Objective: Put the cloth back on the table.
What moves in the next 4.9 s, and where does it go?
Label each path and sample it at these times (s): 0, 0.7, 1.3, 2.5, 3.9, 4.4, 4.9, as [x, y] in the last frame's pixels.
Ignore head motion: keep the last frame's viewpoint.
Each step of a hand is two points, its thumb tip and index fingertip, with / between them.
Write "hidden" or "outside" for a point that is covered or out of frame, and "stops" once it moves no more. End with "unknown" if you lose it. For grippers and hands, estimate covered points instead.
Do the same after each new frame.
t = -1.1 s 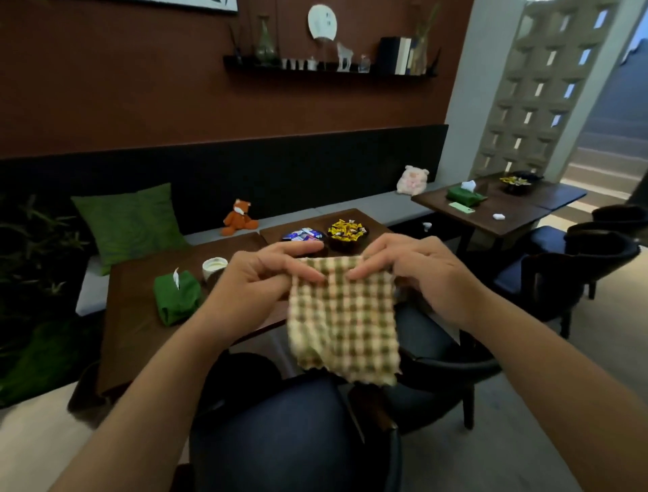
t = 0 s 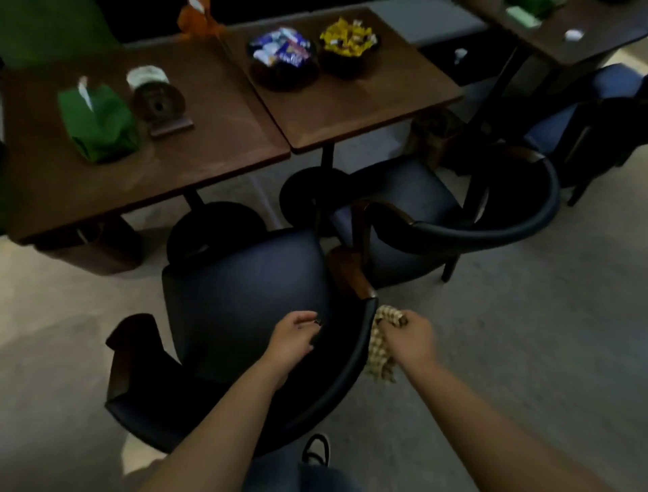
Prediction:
green checkered cloth: [383, 343] [383, 333] [367, 280] [363, 273] [624, 114] outside outside
black chair with wooden armrests: [243, 330] [248, 322] [236, 305] [238, 293] stops
left hand: [317, 322]/[319, 314] [332, 316]/[327, 341] [319, 282]/[315, 308] [312, 272]/[312, 271] [593, 88]/[586, 97] outside outside
right hand: [382, 321]/[385, 323] [338, 341]/[349, 337] [328, 294]/[336, 295] [366, 254]/[356, 261] [640, 82]/[641, 93] outside outside

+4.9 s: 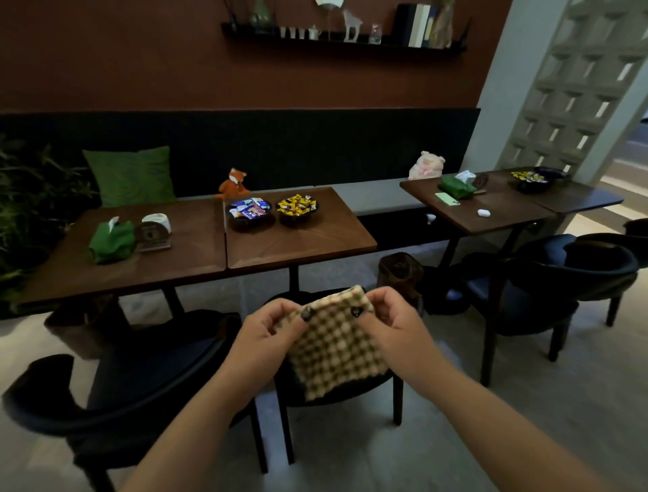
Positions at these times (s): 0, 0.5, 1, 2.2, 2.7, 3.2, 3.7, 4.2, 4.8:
green checkered cloth: [331, 343] [371, 339] [430, 319] [576, 221] outside outside outside outside [604, 188]
left hand: [308, 316]/[313, 322] [343, 307]/[345, 305] [391, 280]/[401, 296] [571, 195]/[566, 203] [627, 184]/[634, 190] [627, 188]/[628, 191] [646, 168]/outside outside [587, 185]/[587, 187]
right hand: [353, 307]/[354, 306] [397, 313]/[395, 308] [454, 287]/[450, 297] [593, 209]/[582, 221] outside outside outside outside [613, 178]/[612, 182]

